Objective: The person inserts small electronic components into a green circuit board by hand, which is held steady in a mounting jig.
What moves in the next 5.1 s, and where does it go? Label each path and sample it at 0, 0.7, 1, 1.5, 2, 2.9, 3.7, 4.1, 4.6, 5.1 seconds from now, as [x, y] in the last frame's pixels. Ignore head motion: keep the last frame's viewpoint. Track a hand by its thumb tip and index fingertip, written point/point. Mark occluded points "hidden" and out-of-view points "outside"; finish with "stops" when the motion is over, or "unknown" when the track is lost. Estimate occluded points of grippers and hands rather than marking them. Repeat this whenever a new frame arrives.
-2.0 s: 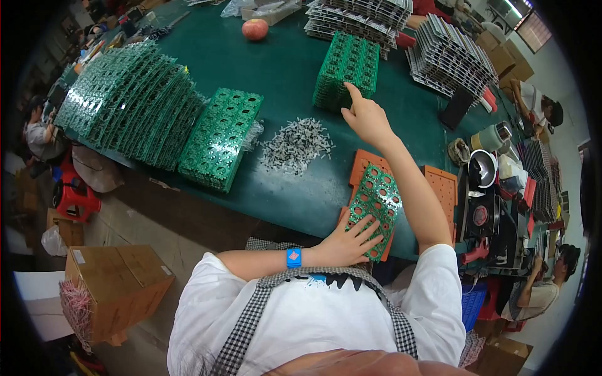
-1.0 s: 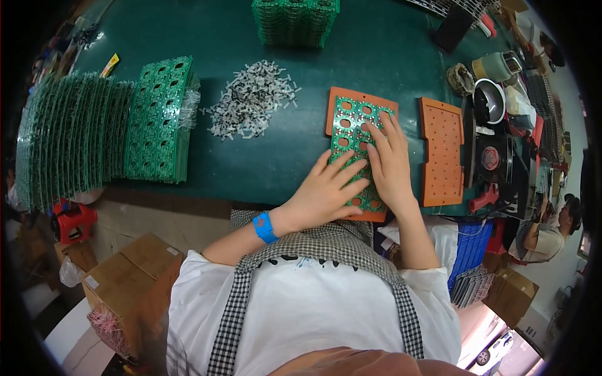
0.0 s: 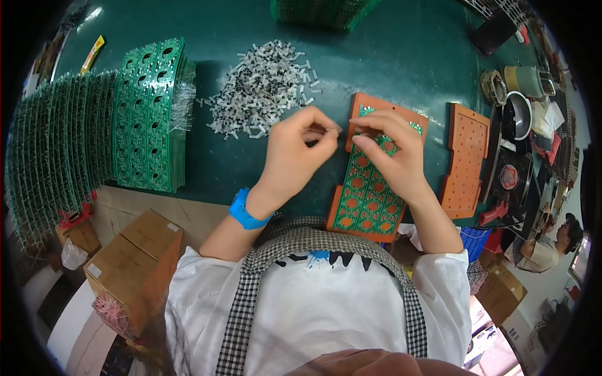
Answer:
small gray electronic component: [337, 131] [362, 158] [379, 110] [377, 109] hidden hidden hidden hidden hidden hidden
small gray electronic component: hidden hidden hidden [322, 111] [353, 150] [371, 132] hidden hidden hidden hidden
small gray electronic component: hidden hidden hidden hidden hidden [350, 147] [370, 151] [368, 151] hidden hidden
small gray electronic component: hidden hidden hidden hidden hidden hidden hidden [348, 149] [362, 156] [351, 162]
left hand: [333, 131]/[330, 129] [358, 172]/[359, 163] [311, 105]/[305, 97] [320, 117]/[319, 107] [347, 148]/[348, 118] [343, 149]/[347, 140] [343, 148]/[350, 128] [342, 150]/[345, 132] [346, 154]/[356, 141] [345, 161]/[355, 137]
right hand: [360, 142]/[354, 123] [367, 159]/[365, 152] [385, 111]/[388, 109] [381, 111]/[384, 108] [358, 150]/[361, 137] [377, 140]/[378, 130] [375, 153]/[377, 149] [373, 153]/[374, 148] [370, 163]/[370, 153] [365, 167]/[369, 154]

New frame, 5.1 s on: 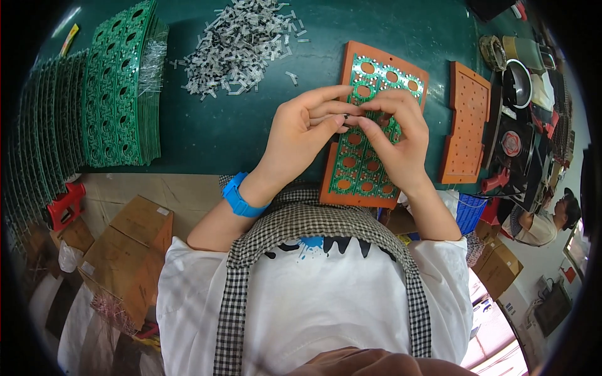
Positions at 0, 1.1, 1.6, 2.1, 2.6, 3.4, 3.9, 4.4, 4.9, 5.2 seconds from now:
small gray electronic component: [346, 117] [361, 127] [361, 127] hidden hidden hidden hidden hidden hidden hidden
small gray electronic component: hidden hidden [336, 126] [351, 150] [357, 146] [356, 147] [358, 148] [352, 151] hidden hidden
small gray electronic component: hidden hidden hidden hidden hidden [307, 119] [332, 150] [332, 150] [356, 162] [349, 172]
left hand: [339, 115]/[348, 89] [319, 112]/[323, 77] [328, 123]/[329, 87] [347, 144]/[349, 111] [293, 86]/[289, 78] [302, 122]/[306, 110] [326, 151]/[329, 128] [326, 150]/[330, 128] [326, 129]/[334, 103] [288, 71]/[286, 62]
right hand: [362, 122]/[367, 106] [365, 129]/[370, 123] [362, 129]/[368, 123] [357, 153]/[362, 143] [364, 147]/[367, 144] [359, 149]/[365, 145] [362, 153]/[367, 150] [355, 156]/[360, 153] [360, 166]/[364, 159] [355, 172]/[360, 170]

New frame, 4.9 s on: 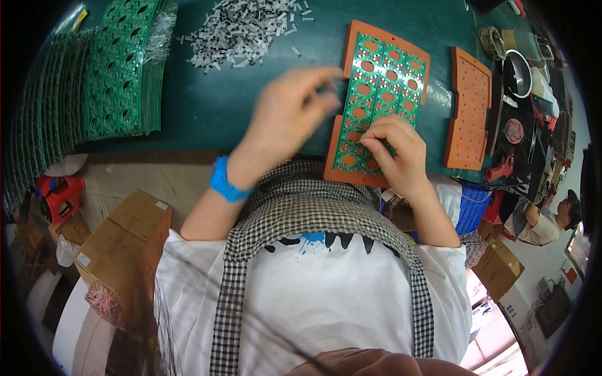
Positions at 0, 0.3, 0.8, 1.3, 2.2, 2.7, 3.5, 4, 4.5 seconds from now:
small gray electronic component: [360, 139] [353, 151] [354, 149] hidden hidden hidden hidden hidden hidden
small gray electronic component: hidden hidden [306, 99] [341, 138] [377, 151] [377, 152] hidden hidden hidden
small gray electronic component: hidden hidden hidden hidden hidden [319, 100] [384, 135] [380, 131] hidden
left hand: [329, 105]/[337, 79] [291, 50]/[289, 41] [300, 103]/[303, 95] [331, 134]/[333, 108] [253, 57]/[246, 54] [316, 100]/[318, 96] [320, 102]/[309, 69] [261, 61]/[255, 59] [319, 91]/[320, 72]
right hand: [364, 143]/[368, 136] [359, 150]/[364, 148] [358, 150]/[364, 145] [353, 159]/[359, 144] [381, 153]/[385, 150] [379, 153]/[383, 150] [385, 139]/[390, 135] [384, 133]/[389, 129] [378, 133]/[382, 118]

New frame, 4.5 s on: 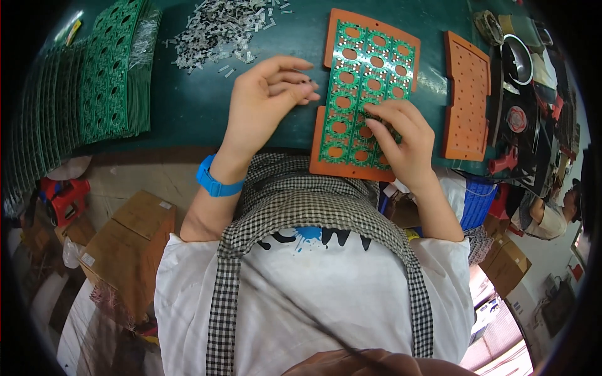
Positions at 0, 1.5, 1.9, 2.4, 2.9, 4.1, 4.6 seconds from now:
small gray electronic component: [311, 83] [378, 98] [377, 101] [376, 100] hidden hidden hidden
small gray electronic component: hidden hidden [321, 90] [332, 102] [357, 127] [374, 82] hidden
small gray electronic component: hidden hidden hidden hidden hidden [342, 102] [386, 55]
left hand: [303, 83]/[305, 64] [301, 79]/[300, 60] [313, 86]/[314, 65] [327, 100]/[328, 77] [347, 116]/[352, 89] [336, 106]/[336, 54] [275, 82]/[259, 78]
right hand: [368, 124]/[371, 108] [384, 101]/[386, 97] [382, 102]/[386, 98] [382, 102]/[385, 97] [366, 126]/[368, 113] [380, 91]/[383, 82] [391, 55]/[393, 53]

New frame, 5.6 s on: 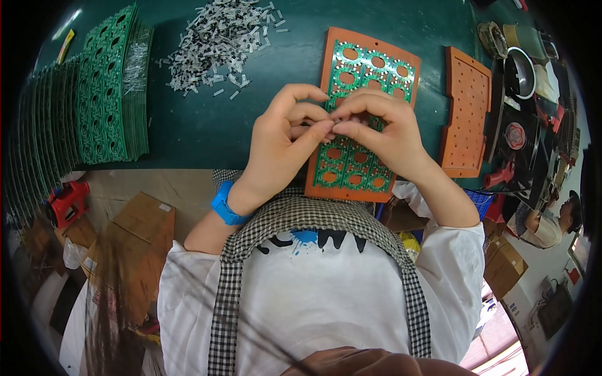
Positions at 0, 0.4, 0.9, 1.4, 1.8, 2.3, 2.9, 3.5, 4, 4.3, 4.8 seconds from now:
small gray electronic component: [334, 122] [388, 52] [384, 51] hidden hidden hidden hidden hidden hidden hidden hidden
small gray electronic component: hidden hidden [257, 76] [335, 110] [342, 117] [412, 65] [404, 60] hidden hidden hidden hidden
small gray electronic component: hidden hidden hidden hidden hidden hidden [312, 94] [356, 125] [403, 83] [402, 81] hidden
left hand: [324, 122]/[320, 97] [257, 84]/[236, 68] [248, 80]/[247, 78] [327, 110]/[327, 86] [335, 127]/[344, 103] [315, 107]/[324, 96] [309, 97]/[314, 87] [342, 122]/[343, 89] [233, 88]/[221, 84] [233, 86]/[227, 84] [247, 87]/[248, 78]
right hand: [337, 130]/[335, 114] [393, 53]/[394, 50] [386, 54]/[387, 50] [341, 117]/[340, 104] [348, 123]/[349, 110] [420, 66]/[416, 61] [410, 61]/[411, 59] [366, 121]/[365, 104] [409, 85]/[411, 81] [406, 84]/[410, 80] [407, 118]/[400, 106]

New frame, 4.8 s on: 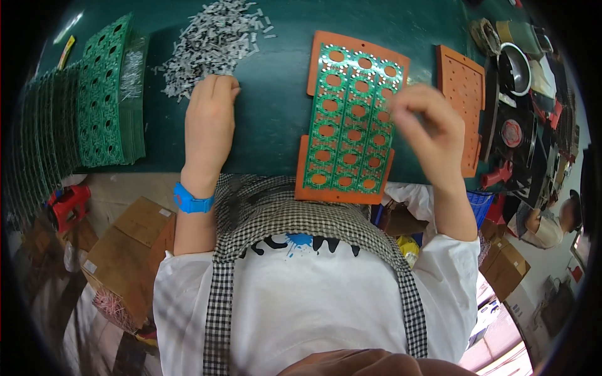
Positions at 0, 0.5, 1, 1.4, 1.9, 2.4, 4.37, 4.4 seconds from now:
small gray electronic component: hidden [284, 100] [376, 107] [387, 105] [383, 106] hidden hidden hidden
small gray electronic component: hidden hidden hidden hidden [233, 89] [329, 127] hidden hidden
left hand: [236, 92]/[236, 84] [276, 98]/[274, 84] [287, 105]/[276, 89] [222, 82]/[214, 79] [224, 79]/[231, 84] [323, 130]/[324, 97] [342, 164]/[346, 151] [343, 164]/[348, 152]
right hand: [393, 115]/[384, 103] [387, 356]/outside [377, 112]/[379, 106] [391, 107]/[394, 103] [389, 113]/[391, 104] [337, 125]/[332, 109] [359, 174]/[362, 167] [361, 174]/[364, 167]

